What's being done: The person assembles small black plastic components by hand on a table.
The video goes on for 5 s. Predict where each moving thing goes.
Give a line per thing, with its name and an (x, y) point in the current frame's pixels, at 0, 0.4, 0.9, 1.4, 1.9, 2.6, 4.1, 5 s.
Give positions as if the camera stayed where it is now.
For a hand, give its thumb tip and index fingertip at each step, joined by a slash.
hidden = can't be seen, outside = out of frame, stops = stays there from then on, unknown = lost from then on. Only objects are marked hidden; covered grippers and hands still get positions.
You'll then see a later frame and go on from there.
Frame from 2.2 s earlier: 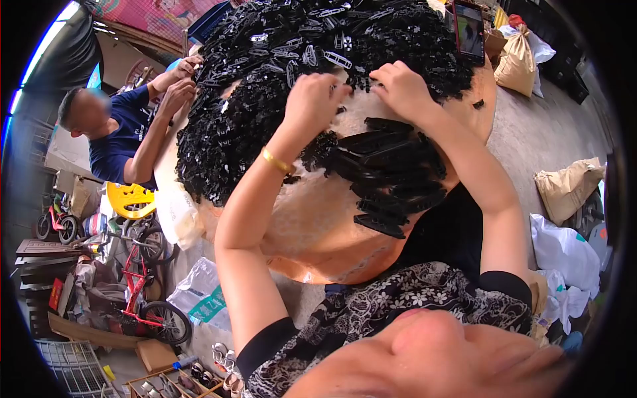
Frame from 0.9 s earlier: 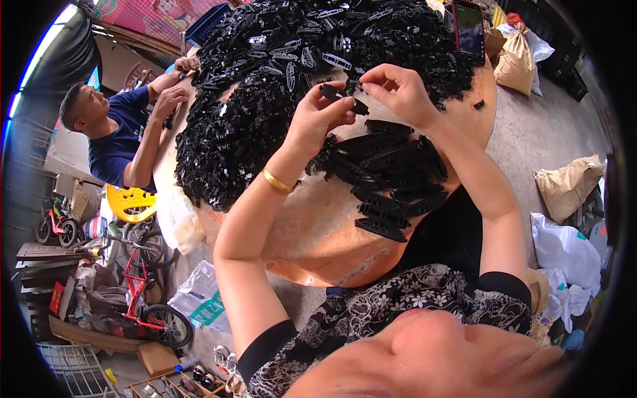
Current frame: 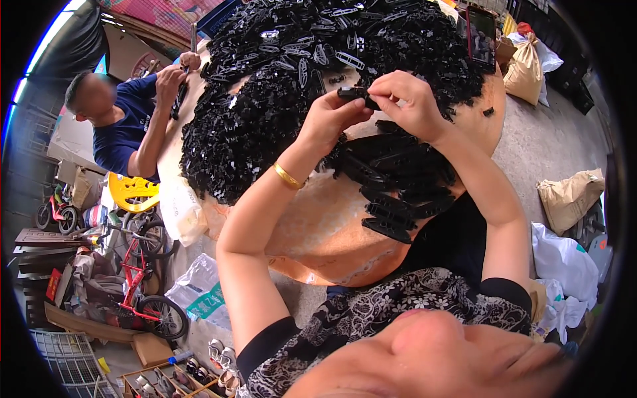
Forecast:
black oval plastic clip: (357, 97) (351, 102) (349, 113) (354, 101) (366, 102) (360, 102) (358, 96) (354, 93)
left hand: (360, 99)/(363, 96) (344, 86)/(356, 93) (353, 97)/(364, 106) (358, 108)/(363, 94) (358, 102)/(365, 94) (358, 108)/(359, 91) (361, 102)/(354, 88) (360, 95)/(357, 82)
right hand: (376, 95)/(374, 90) (376, 96)/(372, 92) (380, 108)/(369, 106) (375, 95)/(374, 92) (377, 100)/(371, 95) (374, 105)/(367, 93) (370, 94)/(376, 85) (372, 100)/(366, 85)

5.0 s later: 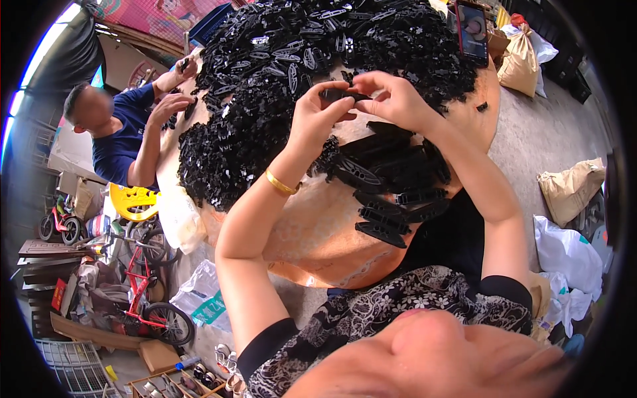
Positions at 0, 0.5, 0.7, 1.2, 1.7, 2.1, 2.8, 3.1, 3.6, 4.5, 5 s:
black oval plastic clip: (343, 97) (351, 107) hidden hidden hidden hidden hidden hidden hidden hidden hidden
black oval plastic clip: hidden hidden hidden hidden hidden (323, 90) (350, 94) (350, 95) (340, 103) (350, 101) (349, 102)
left hand: (349, 98)/(346, 85) (353, 109)/(350, 85) (388, 166)/(399, 137) (316, 78)/(297, 74) (318, 102)/(315, 94) (315, 116)/(316, 104) (344, 99)/(344, 83) (345, 99)/(345, 83) (330, 85)/(343, 82) (348, 107)/(353, 94) (335, 88)/(355, 93)
right hand: (362, 102)/(356, 87) (364, 83)/(357, 81) (366, 96)/(364, 77) (373, 98)/(375, 92) (374, 95)/(381, 89) (368, 97)/(374, 87) (367, 90)/(364, 84) (366, 93)/(363, 88) (364, 94)/(362, 91) (361, 104)/(351, 90) (363, 92)/(358, 88)

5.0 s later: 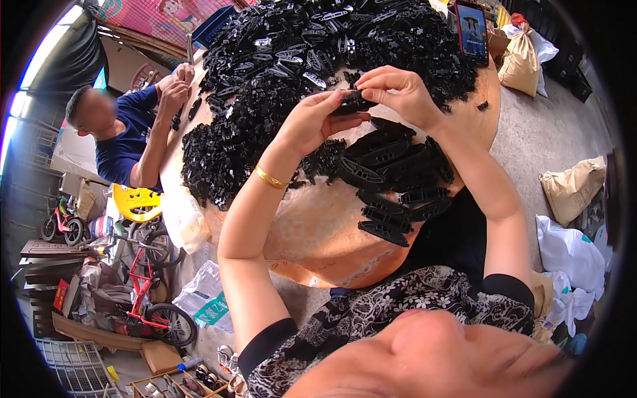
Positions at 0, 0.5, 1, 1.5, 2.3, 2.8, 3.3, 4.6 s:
black oval plastic clip: hidden hidden hidden hidden (334, 91) (351, 99) (352, 97) (346, 117)
left hand: (337, 88)/(357, 94) (348, 102)/(352, 92) (352, 108)/(351, 92) (350, 99)/(353, 86) (335, 89)/(335, 84) (350, 101)/(348, 89) (350, 101)/(347, 87) (347, 97)/(359, 104)
right hand: (365, 92)/(360, 88) (362, 103)/(354, 89) (366, 96)/(356, 89) (372, 104)/(367, 96) (366, 91)/(367, 82) (368, 91)/(366, 85) (370, 90)/(366, 84) (369, 105)/(361, 105)

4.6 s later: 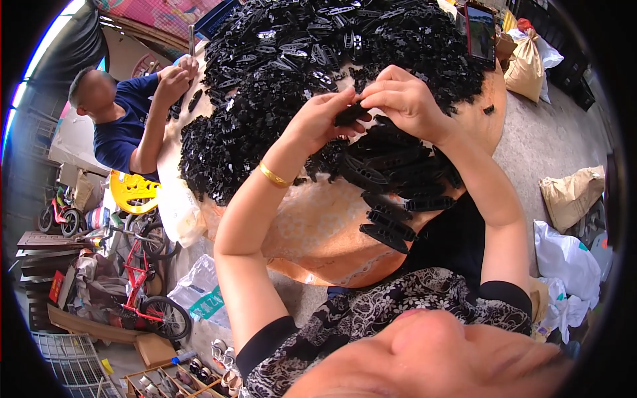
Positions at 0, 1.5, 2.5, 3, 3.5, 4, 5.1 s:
left hand: (353, 94)/(364, 101) (324, 91)/(325, 87) (365, 98)/(357, 81) (363, 98)/(362, 86) (361, 93)/(363, 85) (358, 98)/(356, 81) (325, 62)/(318, 43)
right hand: (375, 102)/(367, 102) (398, 85)/(396, 81) (373, 91)/(374, 83) (381, 84)/(376, 77) (378, 98)/(374, 92) (373, 100)/(367, 84) (396, 88)/(401, 81)

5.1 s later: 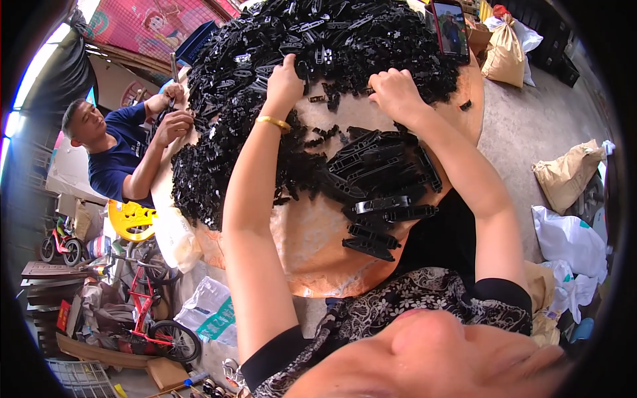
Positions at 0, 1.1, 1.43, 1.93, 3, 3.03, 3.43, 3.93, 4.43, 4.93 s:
bunch of assembled black clips: (380, 185) (380, 185) (380, 185) (380, 185) (386, 196) (388, 198) (406, 200) (400, 194) (395, 196) (404, 218)
left hand: (299, 80)/(292, 61) (324, 112)/(323, 98) (330, 116)/(327, 100) (330, 116)/(328, 102) (364, 188)/(368, 155) (368, 197)/(373, 163) (404, 250)/(413, 209) (398, 278)/(423, 254) (388, 212)/(386, 171) (397, 243)/(398, 191)
right hand: (371, 97)/(375, 89) (350, 98)/(347, 83) (342, 105)/(344, 95) (345, 109)/(343, 103) (377, 179)/(364, 139) (380, 182)/(367, 143) (417, 221)/(405, 175) (462, 227)/(455, 220) (399, 217)/(399, 180) (431, 259)/(442, 245)

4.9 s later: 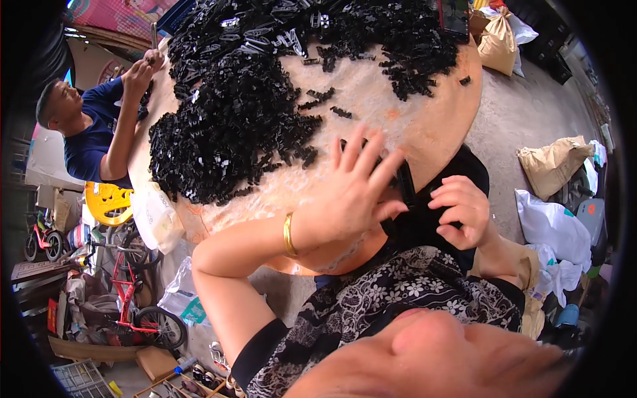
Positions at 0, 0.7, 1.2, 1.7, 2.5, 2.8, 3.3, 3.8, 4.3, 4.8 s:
heap of black oval plastic shells: (284, 23) (284, 23) (284, 23) (272, 23) (295, 42) (290, 50) (299, 54) (308, 44) stops
left hand: (398, 213)/(401, 158) (393, 236)/(432, 208) (391, 226)/(413, 195) (397, 240)/(418, 196) (394, 232)/(414, 208) (393, 233)/(413, 210) (390, 231)/(412, 210) (373, 185)/(387, 152) (321, 124)/(327, 97) (347, 139)/(346, 119)
right hand: (433, 231)/(444, 218) (435, 242)/(433, 206) (351, 17)/outside (286, 4)/outside outside outside (260, 37)/(273, 35) (351, 70)/(346, 30) (372, 106)/(374, 59) (417, 102)/(421, 84)

